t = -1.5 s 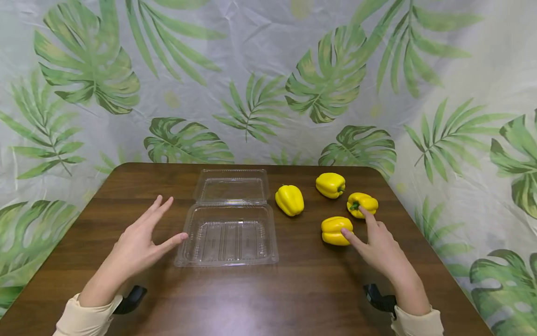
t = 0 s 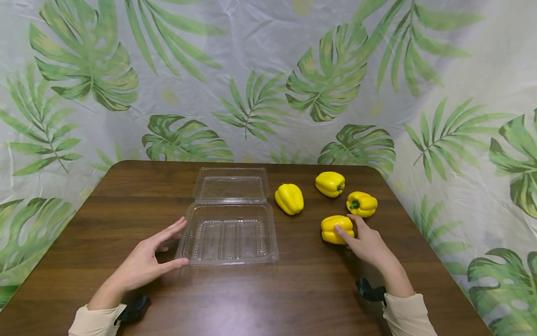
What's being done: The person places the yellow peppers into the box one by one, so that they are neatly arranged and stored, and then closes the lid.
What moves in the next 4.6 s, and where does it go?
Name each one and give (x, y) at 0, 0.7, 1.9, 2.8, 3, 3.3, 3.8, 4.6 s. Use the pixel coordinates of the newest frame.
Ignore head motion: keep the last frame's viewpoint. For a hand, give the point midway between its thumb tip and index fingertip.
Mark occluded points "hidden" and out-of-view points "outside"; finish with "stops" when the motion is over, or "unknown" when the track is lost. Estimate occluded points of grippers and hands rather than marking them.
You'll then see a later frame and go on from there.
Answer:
yellow bell pepper: (336, 230) (332, 223) (329, 221) (331, 219) (331, 219) (331, 218) (330, 208) (310, 189)
right hand: (344, 220) (339, 214) (336, 212) (337, 214) (337, 214) (337, 214) (336, 204) (315, 186)

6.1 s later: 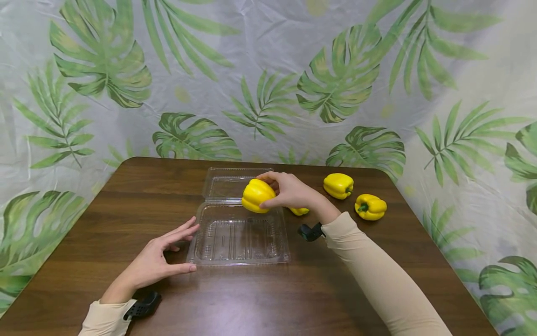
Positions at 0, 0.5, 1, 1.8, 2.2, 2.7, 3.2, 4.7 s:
yellow bell pepper: (258, 196) (243, 207) (230, 216) (224, 222) stops
right hand: (262, 192) (246, 203) (234, 212) (227, 218) (225, 221) (223, 221) (225, 220) (273, 201)

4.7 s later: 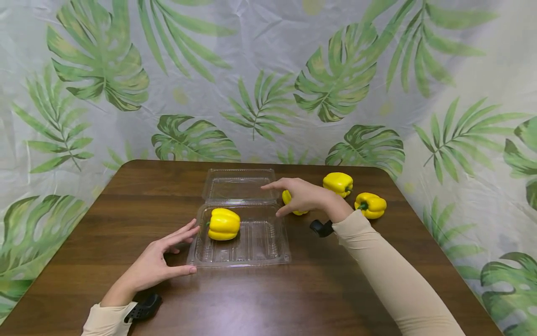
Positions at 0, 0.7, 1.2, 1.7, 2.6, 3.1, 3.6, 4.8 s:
right hand: (272, 201) (316, 183) (344, 177) (361, 178) (376, 188) (376, 194) (373, 198) (374, 203)

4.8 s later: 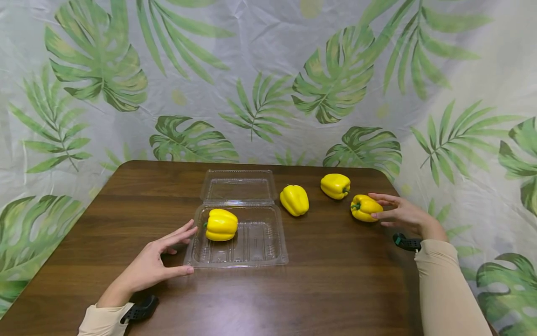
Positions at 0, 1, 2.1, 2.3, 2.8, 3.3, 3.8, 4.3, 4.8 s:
yellow bell pepper: (366, 208) (361, 210) (355, 210) (353, 207) (340, 199) (324, 196) (313, 197) (297, 199) (287, 203)
right hand: (372, 204) (367, 206) (358, 205) (357, 202) (344, 194) (327, 193) (315, 194) (299, 196) (287, 200)

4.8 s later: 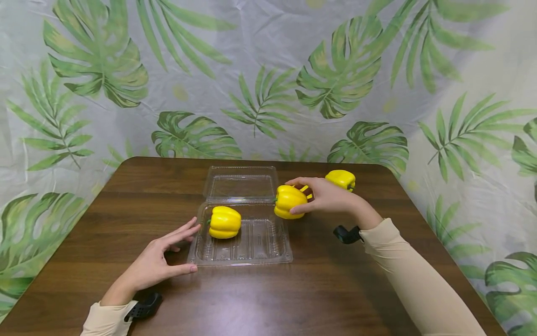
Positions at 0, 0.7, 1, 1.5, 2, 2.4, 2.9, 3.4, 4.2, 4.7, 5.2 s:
yellow bell pepper: (290, 202) (278, 207) (271, 211) (265, 215) (258, 216) (255, 218) (254, 221) (256, 221) stops
right hand: (291, 198) (276, 204) (271, 208) (263, 212) (257, 213) (253, 215) (252, 218) (254, 219) (256, 218) (257, 218) (260, 212)

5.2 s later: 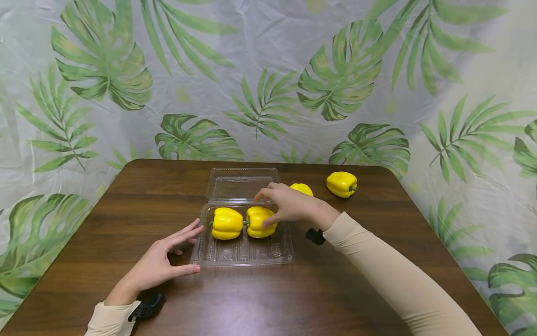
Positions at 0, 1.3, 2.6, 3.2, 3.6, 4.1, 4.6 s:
yellow bell pepper: (301, 190) (301, 190) (300, 199) (301, 198) (303, 199) (308, 200) (312, 198)
right hand: (262, 213) (296, 173) (303, 186) (304, 188) (305, 189) (310, 190) (312, 189)

